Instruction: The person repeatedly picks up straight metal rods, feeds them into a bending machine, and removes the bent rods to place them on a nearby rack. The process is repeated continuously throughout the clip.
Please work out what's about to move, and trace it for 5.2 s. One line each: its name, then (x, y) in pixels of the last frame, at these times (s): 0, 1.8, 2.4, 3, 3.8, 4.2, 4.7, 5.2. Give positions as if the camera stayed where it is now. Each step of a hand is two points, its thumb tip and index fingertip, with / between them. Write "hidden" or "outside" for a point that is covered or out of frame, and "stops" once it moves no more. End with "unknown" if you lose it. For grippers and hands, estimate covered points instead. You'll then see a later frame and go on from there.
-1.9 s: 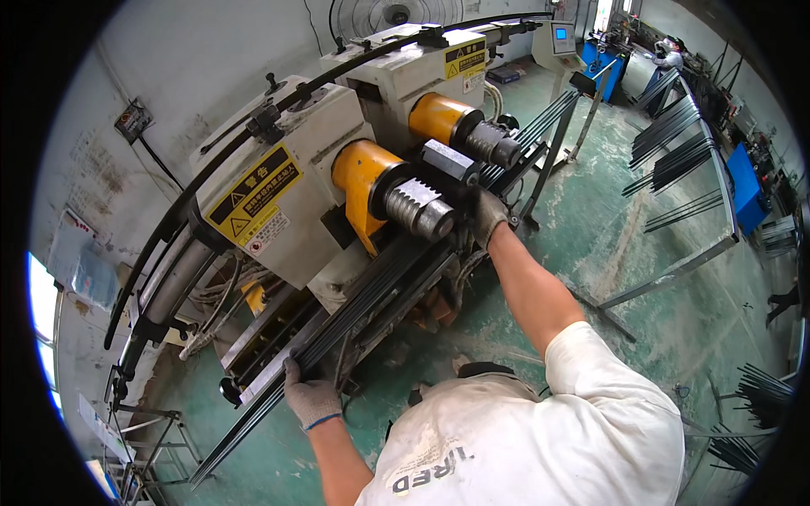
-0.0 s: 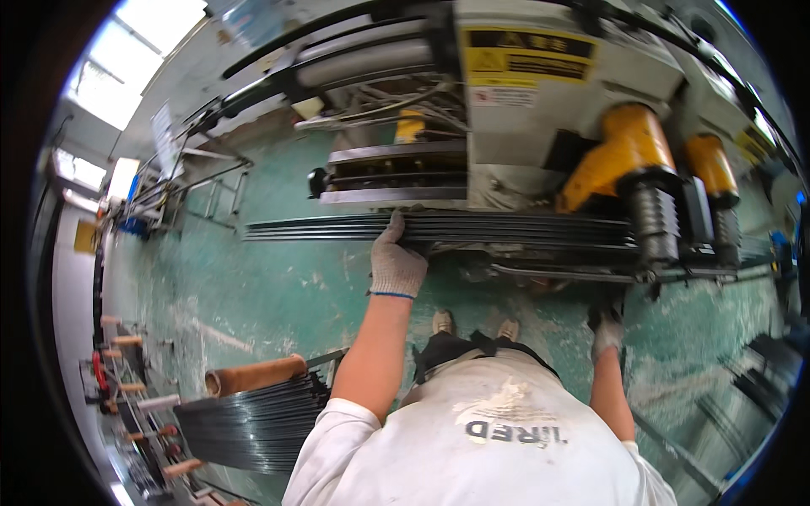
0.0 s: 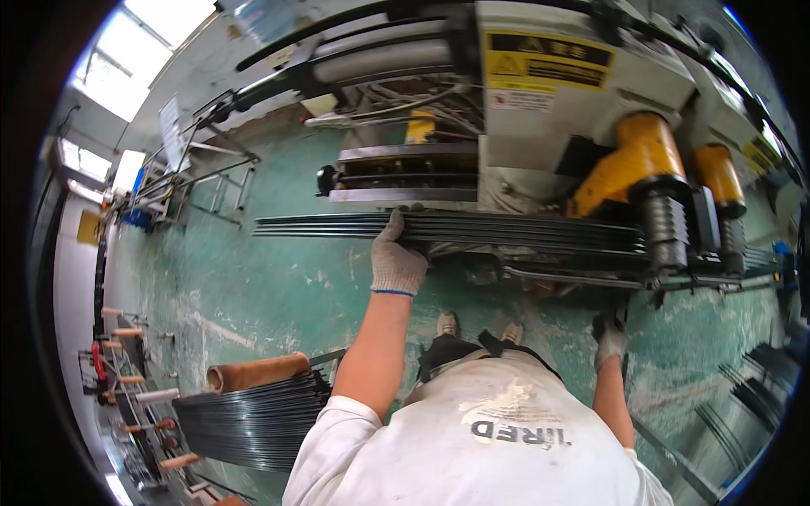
bundle of dark metal rods: (595, 235) (623, 232) (623, 232) (666, 247) (712, 264) (707, 277) stops
left hand: (386, 215)/(398, 207) (422, 275)/(416, 266) (407, 234)/(428, 226) (361, 212)/(387, 192) outside unknown
right hand: (606, 311)/(603, 310) (611, 310)/(611, 317) (612, 316)/(612, 317) (700, 244)/(690, 236) (697, 223)/(695, 214) stops

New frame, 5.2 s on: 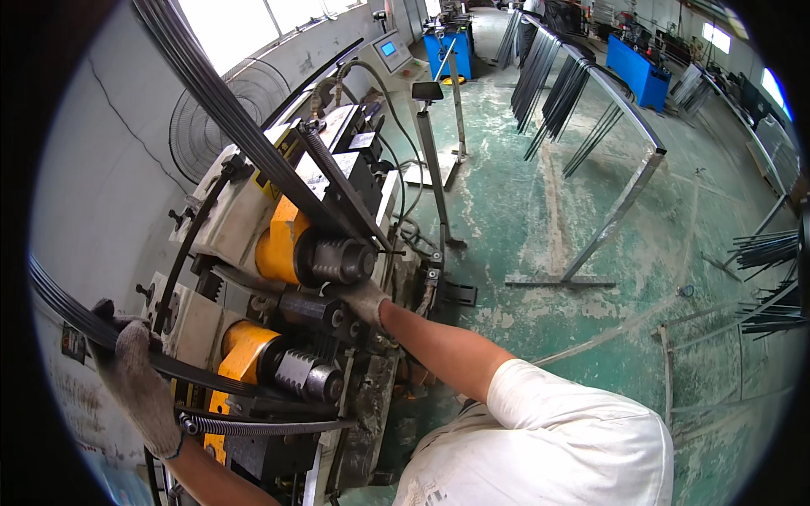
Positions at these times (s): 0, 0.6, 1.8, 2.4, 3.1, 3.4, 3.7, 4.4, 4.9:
bundle of dark metal rods: (349, 331) (348, 332) (312, 300) (370, 296) (682, 171) (656, 142) (615, 102) hidden hidden
left hand: (129, 323)/(114, 305) (127, 335)/(113, 317) (172, 373)/(151, 344) (152, 437)/(149, 421) (515, 400)/(517, 388) (562, 334)/(555, 328) (573, 315)/(562, 311) outside unknown
right hand: (326, 291)/(325, 280) (325, 294)/(323, 282) (351, 311)/(338, 305) (350, 302)/(345, 299) (663, 168)/(666, 171) (652, 127)/(655, 133) (624, 98)/(626, 103) (557, 342)/(550, 333) outside

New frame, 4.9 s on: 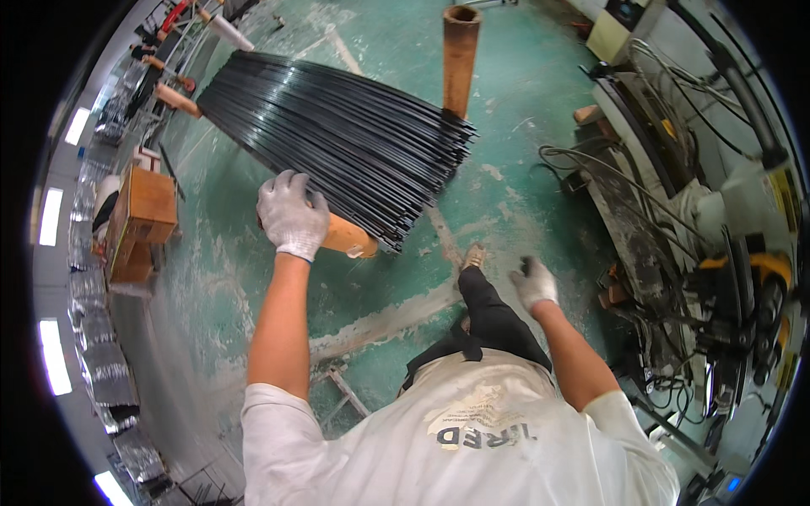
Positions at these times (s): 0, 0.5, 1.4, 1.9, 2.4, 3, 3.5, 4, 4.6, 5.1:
bundle of dark metal rods: hidden hidden (308, 143) (319, 142) (391, 212) (526, 234) (687, 265) (732, 284) (734, 290) (729, 295)
left hand: (307, 193)/(298, 177) (306, 183)/(297, 176) (303, 185)/(297, 184) (355, 186)/(350, 178) (400, 204)/(408, 206) (514, 156)/(518, 149) (700, 146)/(704, 144) (676, 104)/(680, 115) (694, 136)/(696, 147) (691, 141)/(695, 146)
right hand: (514, 275)/(524, 261) (384, 212)/(400, 186) (391, 207)/(401, 202) (438, 212)/(456, 212) (561, 362)/(576, 363) (635, 406)/(642, 403) (681, 361)/(682, 355) (734, 368)/(732, 361) (740, 343)/(735, 339) (741, 334)/(734, 335)

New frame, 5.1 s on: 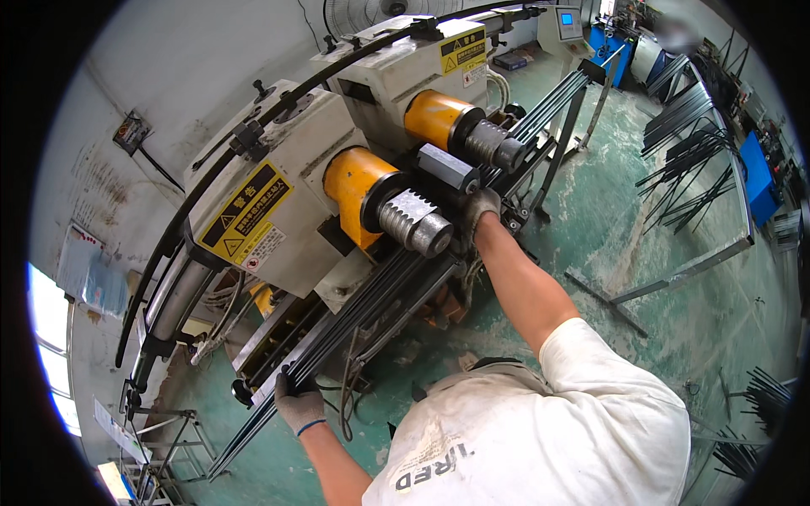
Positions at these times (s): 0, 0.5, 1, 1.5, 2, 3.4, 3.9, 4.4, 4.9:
bundle of dark metal rods: (418, 256) (417, 261) (417, 264) (420, 265) (405, 271) (330, 344) (326, 341) (343, 325) (351, 316)
single dark metal rod: hidden hidden hidden hidden (442, 311) (424, 407) (491, 377) (486, 368) (490, 375)
left hand: (275, 377)/(278, 368) (277, 386)/(277, 373) (278, 390)/(278, 374) (275, 398)/(276, 376) (291, 402)/(291, 382) (207, 480)/(217, 469) (208, 461)/(218, 443) (209, 456)/(223, 438) (202, 449)/(217, 434)
right hand: (453, 193)/(456, 199) (467, 187)/(460, 196) (477, 186)/(468, 192) (477, 199)/(464, 199) (547, 197)/(535, 198) (633, 219)/(629, 250) (636, 231)/(626, 215) (593, 231)/(584, 222) (592, 248)/(582, 239)

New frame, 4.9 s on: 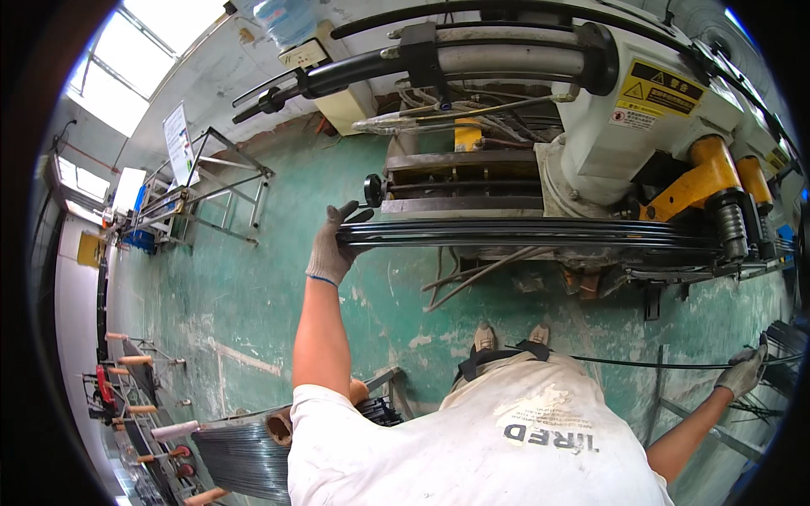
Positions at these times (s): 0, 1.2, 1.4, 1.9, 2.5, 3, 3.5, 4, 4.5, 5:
bundle of dark metal rods: (664, 237) (692, 236) stops
single dark metal rod: (639, 364) (329, 416) (407, 436) (420, 445) (364, 459) hidden hidden hidden hidden hidden
left hand: (325, 206)/(353, 205) (496, 394)/(504, 392) (427, 432)/(438, 429) (442, 421)/(448, 422) (396, 437)/(398, 433) (432, 457)/(436, 457) (437, 375)/(436, 372) (566, 314)/(562, 308) (494, 311)/(497, 309) (498, 255)/(520, 256)
right hand: (762, 346)/(760, 336) (541, 408)/(521, 371) (576, 391)/(569, 369) (596, 376)/(596, 368) (479, 441)/(455, 435) (548, 405)/(546, 391) (628, 389)/(629, 383) (650, 326)/(645, 327) (632, 385)/(633, 389) (686, 292)/(689, 281)

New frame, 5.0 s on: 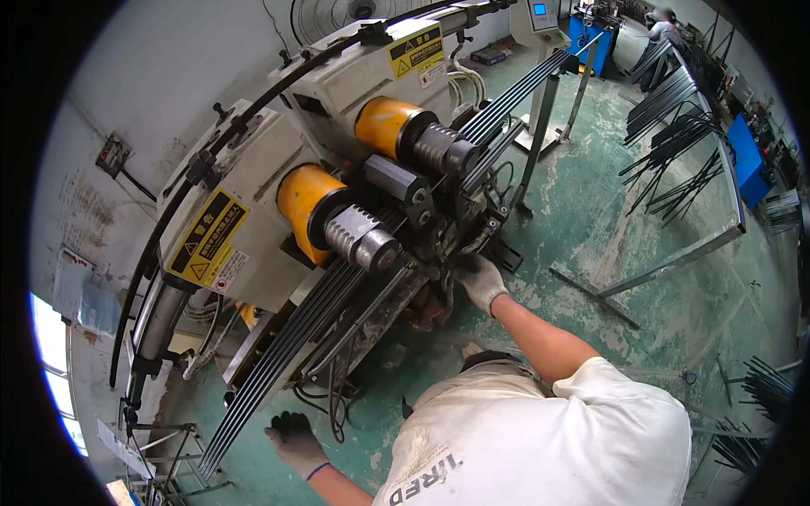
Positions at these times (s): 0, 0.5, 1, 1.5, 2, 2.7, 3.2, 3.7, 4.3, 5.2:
bundle of dark metal rods: (402, 230) (402, 232) (411, 225) (416, 225) (415, 225) (416, 225) (416, 225) (406, 230) (410, 229) (578, 265)
left hand: (267, 429)/(280, 417) (187, 390)/(196, 370) (148, 275)/(138, 266) (233, 115)/(224, 100) (235, 121)/(228, 100) (230, 112)/(230, 99) (220, 126)/(206, 119) (219, 165)/(214, 156) (211, 159)/(201, 148) (464, 405)/(422, 367)
right hand: (454, 275)/(451, 262) (438, 189)/(426, 194) (410, 173)/(411, 166) (413, 172)/(414, 163) (409, 175)/(412, 164) (410, 170)/(415, 158) (412, 173)/(410, 162) (404, 199)/(401, 199) (408, 205)/(407, 197) (568, 235)/(561, 241)

